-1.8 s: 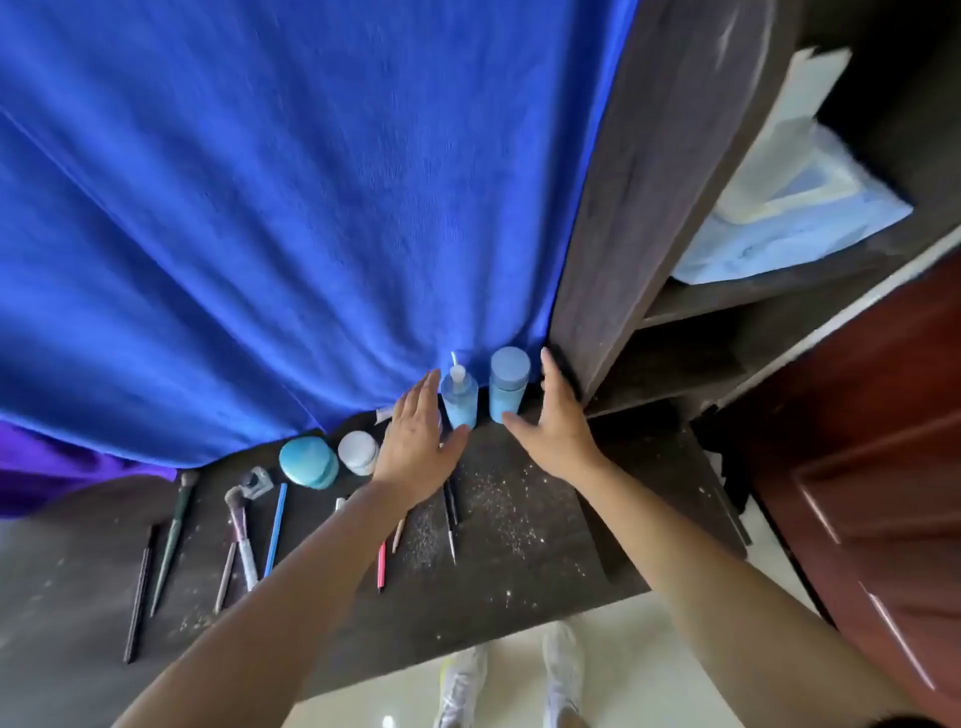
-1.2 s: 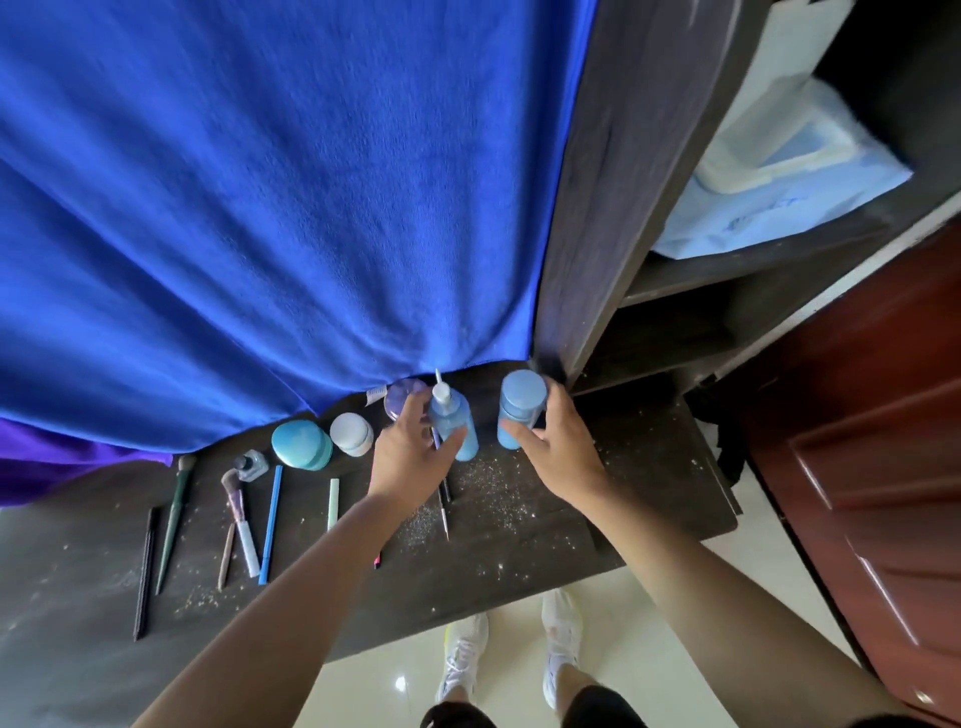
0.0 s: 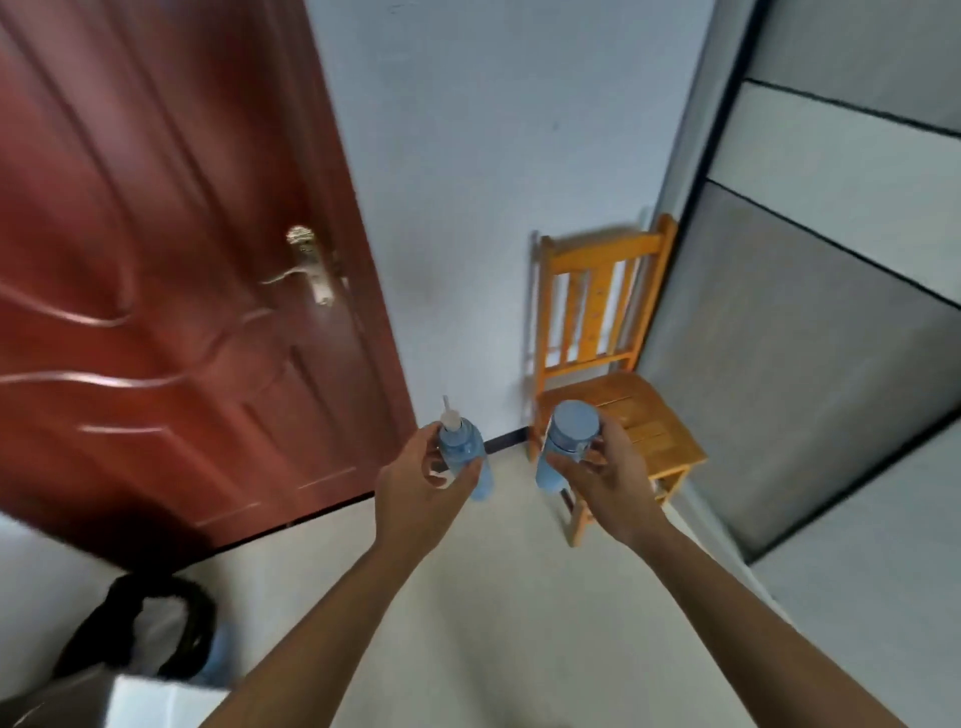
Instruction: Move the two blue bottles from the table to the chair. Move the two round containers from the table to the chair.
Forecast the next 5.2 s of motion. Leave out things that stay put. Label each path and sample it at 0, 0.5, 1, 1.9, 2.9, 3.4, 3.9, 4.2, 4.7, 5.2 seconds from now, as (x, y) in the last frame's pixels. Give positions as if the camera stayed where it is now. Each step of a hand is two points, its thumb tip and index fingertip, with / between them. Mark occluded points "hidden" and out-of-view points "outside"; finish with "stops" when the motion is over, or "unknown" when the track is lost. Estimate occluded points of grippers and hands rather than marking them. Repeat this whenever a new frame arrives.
blue pump bottle: (463, 453) (569, 333) (587, 325) (571, 378) stops
blue bottle with round cap: (566, 443) (648, 334) (644, 314) (591, 370) stops
left hand: (476, 464)/(452, 426) (580, 345)/(562, 318) (598, 334)/(580, 316) (579, 382)/(564, 371) (540, 283)/(493, 261) unknown
right hand: (551, 456)/(573, 413) (634, 343)/(655, 321) (634, 320)/(651, 307) (586, 382)/(589, 365) (557, 219)/(540, 181) (400, 709)/(271, 616) outside unknown

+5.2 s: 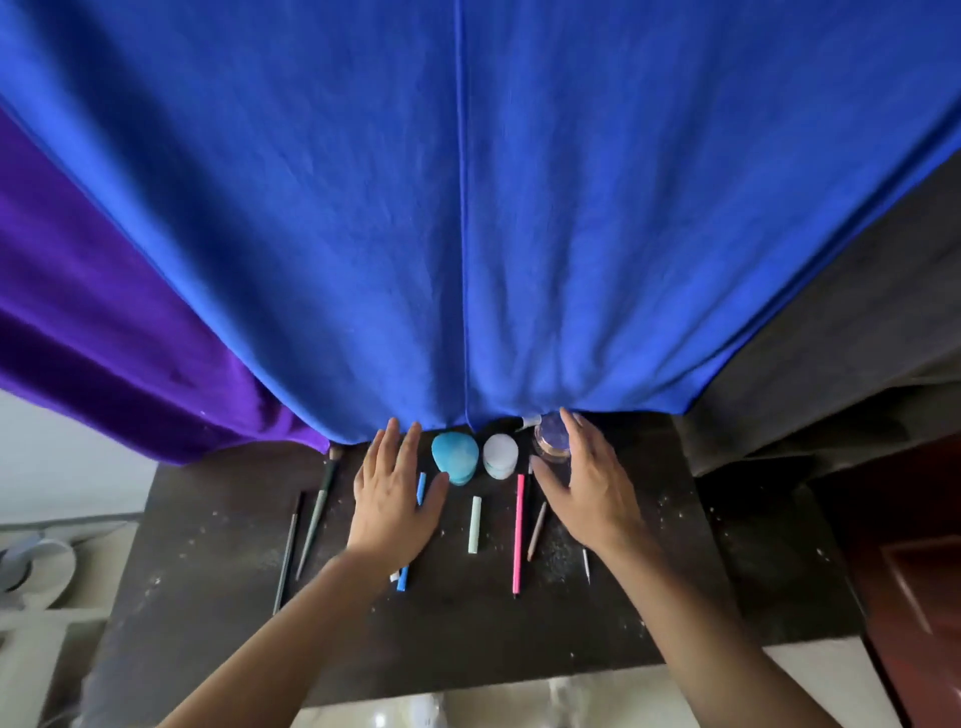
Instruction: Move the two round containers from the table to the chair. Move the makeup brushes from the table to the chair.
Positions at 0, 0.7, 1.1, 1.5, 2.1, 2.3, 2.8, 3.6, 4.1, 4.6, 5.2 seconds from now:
teal round container: (455, 456) (454, 462) (500, 402) outside hidden hidden hidden hidden outside outside hidden
round jar with rose-gold lid: (553, 437) (562, 445) (662, 419) outside hidden hidden hidden hidden outside outside hidden
left hand: (444, 475)/(412, 422) (474, 478)/(447, 437) (526, 437)/(495, 361) outside unknown
right hand: (536, 463)/(568, 412) (543, 462)/(578, 429) (625, 447)/(690, 388) outside unknown

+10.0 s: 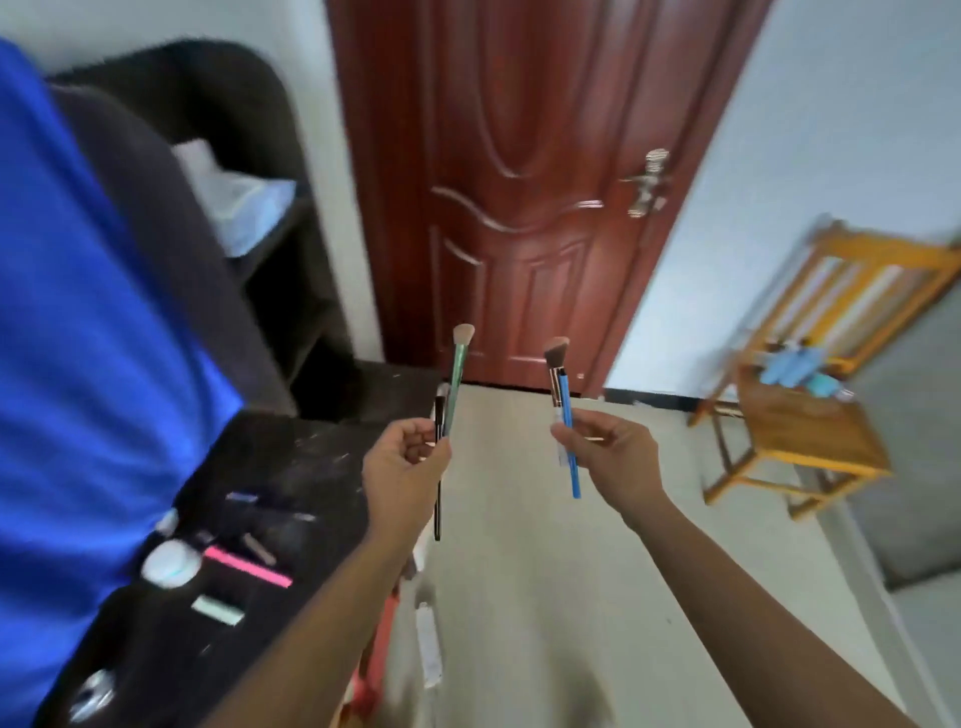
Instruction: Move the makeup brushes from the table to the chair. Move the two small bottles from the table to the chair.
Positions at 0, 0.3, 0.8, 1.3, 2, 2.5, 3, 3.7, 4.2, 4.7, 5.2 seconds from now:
green makeup brush and black pencil: (446, 420) (711, 395) (912, 347) (873, 294) (800, 381) (758, 401) stops
white-handled makeup brush and blue pencil: (565, 420) (835, 429) outside (946, 314) (832, 385) (785, 402) stops
left hand: (447, 444)/(436, 431) (704, 414)/(709, 403) (907, 360)/(909, 347) (874, 300)/(870, 291) (806, 381)/(800, 378) (759, 393)/(750, 390) (776, 391)/(756, 379) (858, 219)/(826, 194) (902, 367)/(849, 355) (543, 508)/(464, 521) (252, 565)/(151, 604)
right hand: (550, 424)/(558, 417) (817, 433)/(830, 425) outside (937, 312)/(940, 308) (829, 381)/(826, 382) (784, 395)/(783, 396) (813, 386)/(813, 381) (876, 178)/(870, 150) (789, 244)/(769, 185) (505, 360)/(463, 321) (248, 442)/(202, 416)

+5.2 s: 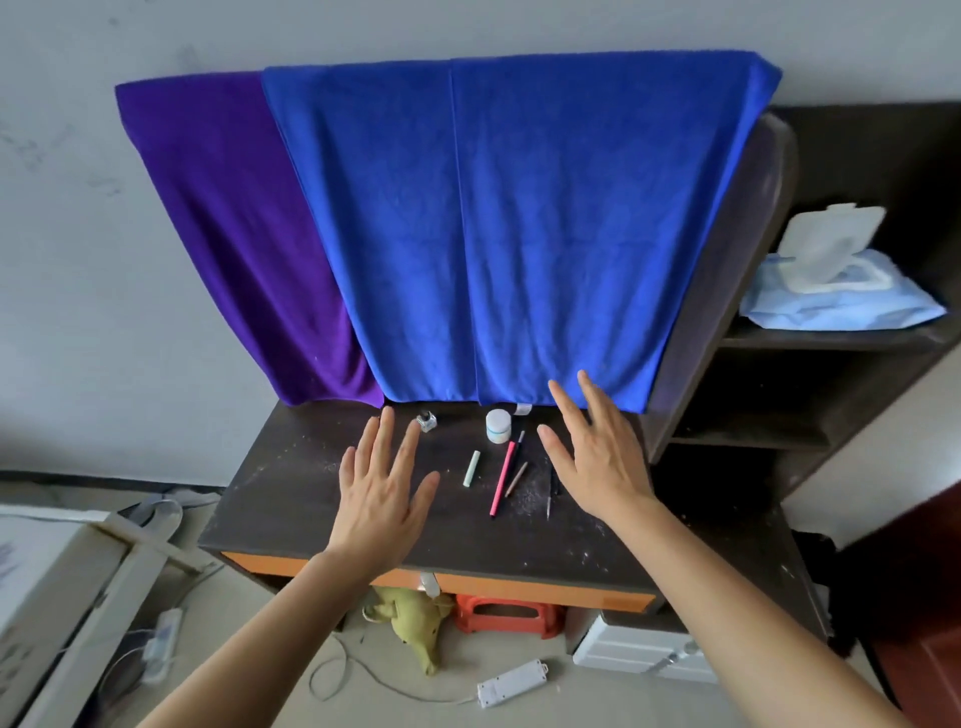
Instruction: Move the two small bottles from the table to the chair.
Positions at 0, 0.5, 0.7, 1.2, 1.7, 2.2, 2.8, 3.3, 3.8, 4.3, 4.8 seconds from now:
small clear bottle with black cap: (426, 420) (426, 420) (426, 420) (425, 418) (490, 386) (743, 624) hidden hidden hidden hidden hidden
small white-capped bottle: (499, 425) (499, 425) (499, 425) (497, 413) (638, 422) outside hidden hidden hidden hidden hidden
left hand: (433, 472)/(411, 421) (422, 429)/(419, 403) (431, 435)/(431, 408) (429, 424)/(430, 409) (501, 403)/(494, 373) (749, 662)/(780, 624) unknown
right hand: (545, 429)/(558, 386) (490, 412)/(504, 390) (480, 429)/(499, 406) (478, 424)/(496, 395) (596, 428)/(643, 395) outside unknown

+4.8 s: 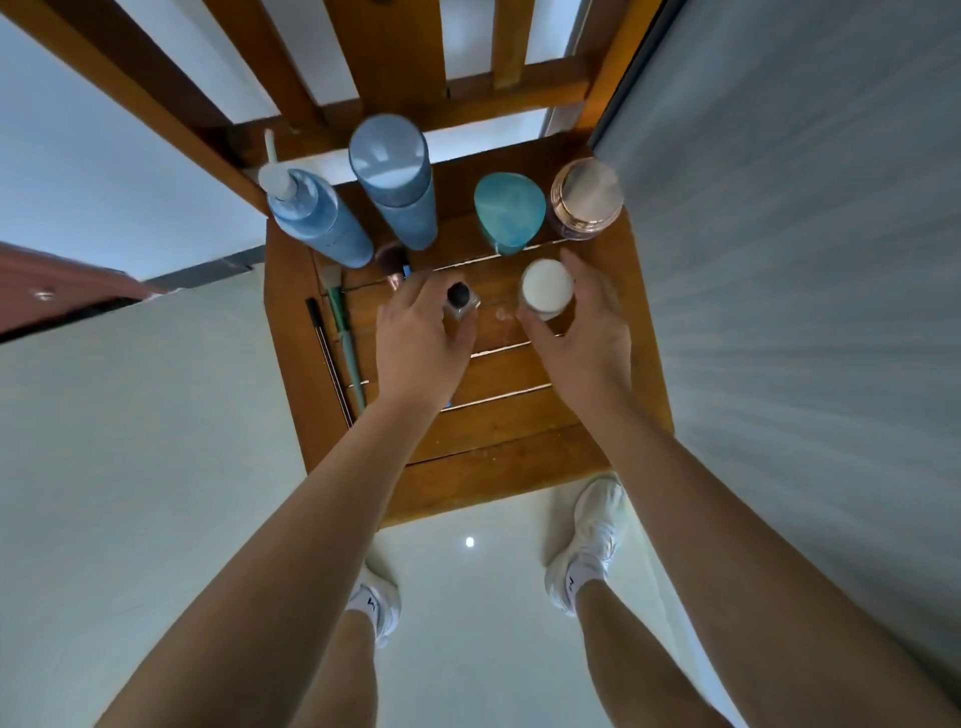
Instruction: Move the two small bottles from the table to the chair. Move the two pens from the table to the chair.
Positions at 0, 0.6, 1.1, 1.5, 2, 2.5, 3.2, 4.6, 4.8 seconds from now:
left hand: (469, 307)/(459, 280) (268, 309)/(171, 162) unknown
right hand: (519, 306)/(568, 248) (541, 248)/(615, 117) unknown

